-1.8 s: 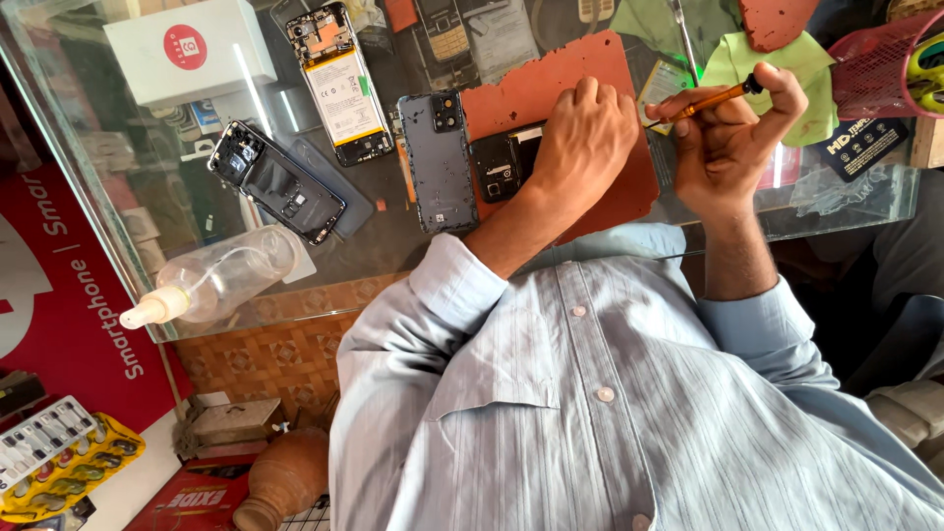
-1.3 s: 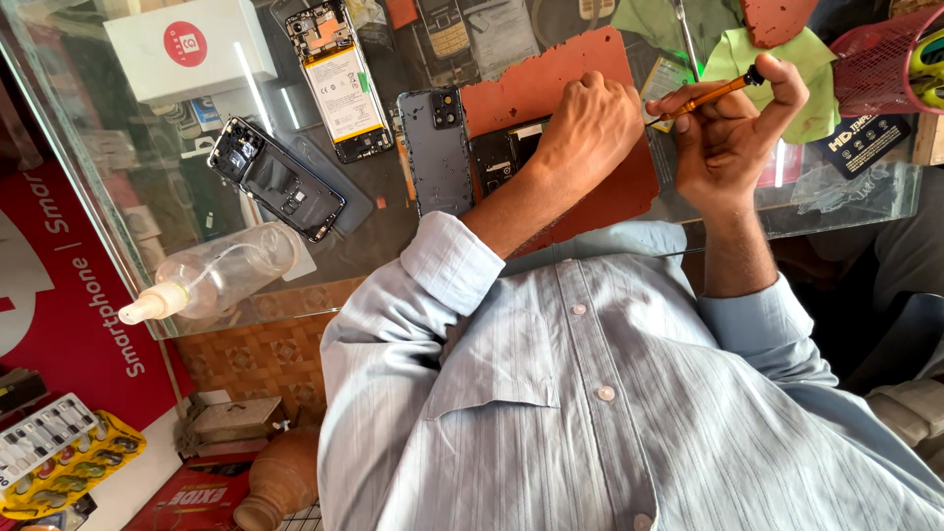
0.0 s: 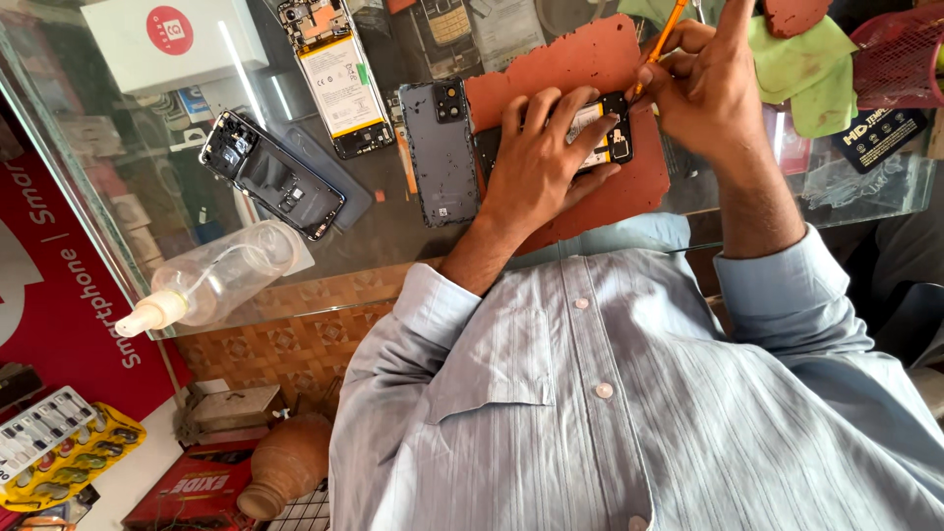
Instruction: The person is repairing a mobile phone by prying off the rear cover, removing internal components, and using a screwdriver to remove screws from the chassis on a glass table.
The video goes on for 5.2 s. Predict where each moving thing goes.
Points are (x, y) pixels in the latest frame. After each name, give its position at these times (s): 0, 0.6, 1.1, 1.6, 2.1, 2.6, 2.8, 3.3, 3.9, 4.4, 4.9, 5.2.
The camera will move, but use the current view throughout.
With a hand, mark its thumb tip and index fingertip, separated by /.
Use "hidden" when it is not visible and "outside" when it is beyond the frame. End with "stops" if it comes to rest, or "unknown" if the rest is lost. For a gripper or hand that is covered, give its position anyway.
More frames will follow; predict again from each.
orange precision screwdriver: (662, 40) (659, 38) (636, 43) (720, 62) (723, 69) (733, 59) (741, 64) (429, 158) (430, 187) (646, 90) (644, 108) (627, 92)
thin yellow-orange pry stick: (404, 158) (404, 158) (404, 158) (404, 158) (404, 158) (404, 158) (404, 158) (404, 158) (404, 158) (404, 158) (404, 158) (404, 186)
left hand: (614, 168)/(608, 118) (617, 165)/(606, 115) (617, 170)/(610, 120) (627, 122)/(621, 128) (625, 107)/(616, 104) (632, 121)/(625, 110) (629, 118)/(626, 113) (402, 234)/(391, 231) (387, 264)/(378, 266) (405, 186)/(377, 178) (416, 163)/(392, 152) (419, 168)/(402, 150)
right hand: (651, 70)/outside (636, 60)/(699, 6) (624, 64)/(648, 56) (696, 83)/(765, 25) (699, 92)/(773, 35) (703, 80)/(802, 28) (701, 85)/(799, 36) (423, 190)/(437, 116) (426, 218)/(435, 152) (618, 115)/(671, 81) (623, 114)/(663, 95) (608, 94)/(625, 72)

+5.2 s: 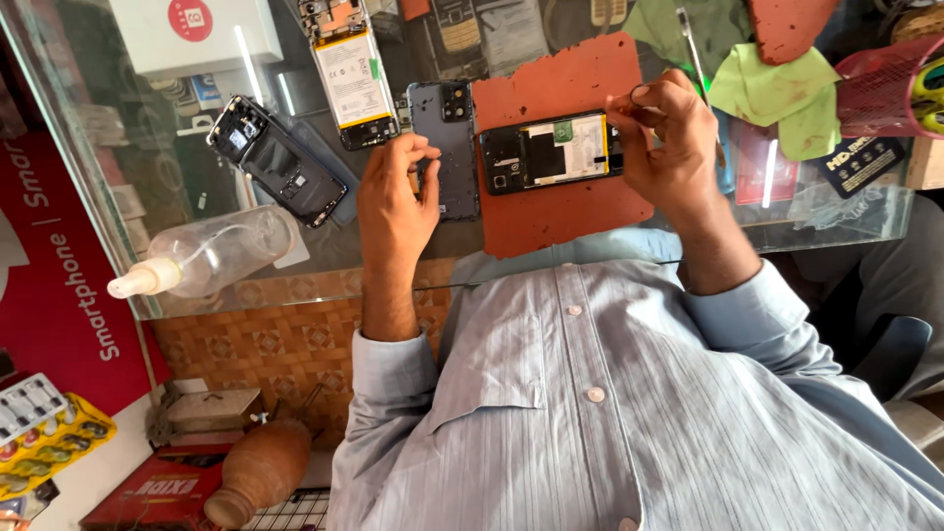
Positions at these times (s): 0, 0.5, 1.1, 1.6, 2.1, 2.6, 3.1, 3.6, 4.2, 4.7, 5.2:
orange precision screwdriver: (637, 106) (634, 113) (636, 110) (642, 112) (695, 93) (711, 92) (710, 94) (703, 90) (669, 95) (650, 95) (655, 92)
thin yellow-orange pry stick: (415, 180) hidden hidden (465, 114) stops
left hand: (432, 163)/(419, 143) (447, 167)/(436, 144) (477, 159)/(475, 134) (609, 191)/(608, 129) (599, 152)/(601, 124) (612, 122)/(609, 114) (616, 110)/(611, 106) (610, 108)/(606, 101) (559, 152)/(568, 131) stops
right hand: (618, 108)/(638, 86) (627, 121)/(652, 94) (627, 118)/(656, 88) (640, 118)/(669, 85) (673, 104)/(733, 74) (685, 103)/(765, 69) (684, 105)/(763, 68) (674, 105)/(760, 69) (651, 107)/(705, 85) (640, 100)/(672, 80) (647, 106)/(678, 80)

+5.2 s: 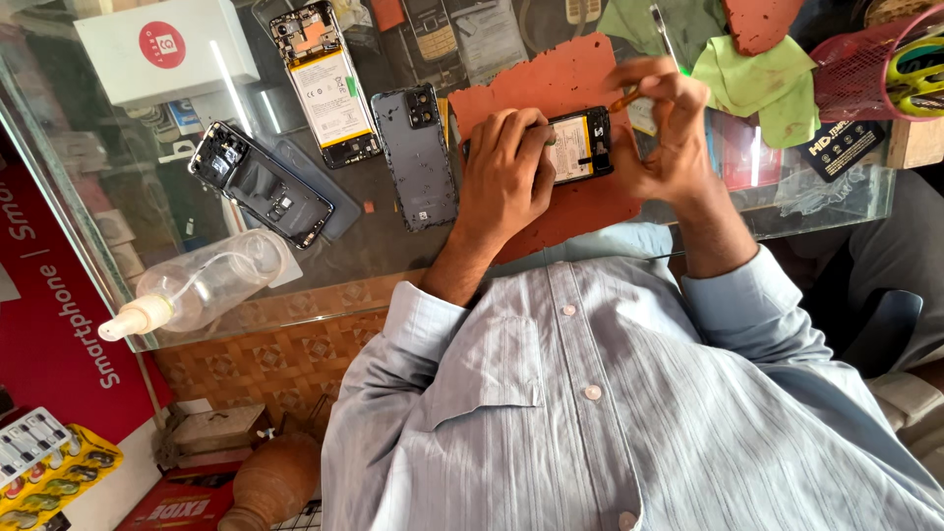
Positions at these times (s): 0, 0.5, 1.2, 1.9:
orange precision screwdriver: (631, 97) (628, 101) (650, 88) (611, 103)
right hand: (625, 110)/(652, 85) (622, 113)/(652, 75) (633, 102)/(681, 67) (605, 116)/(639, 84)

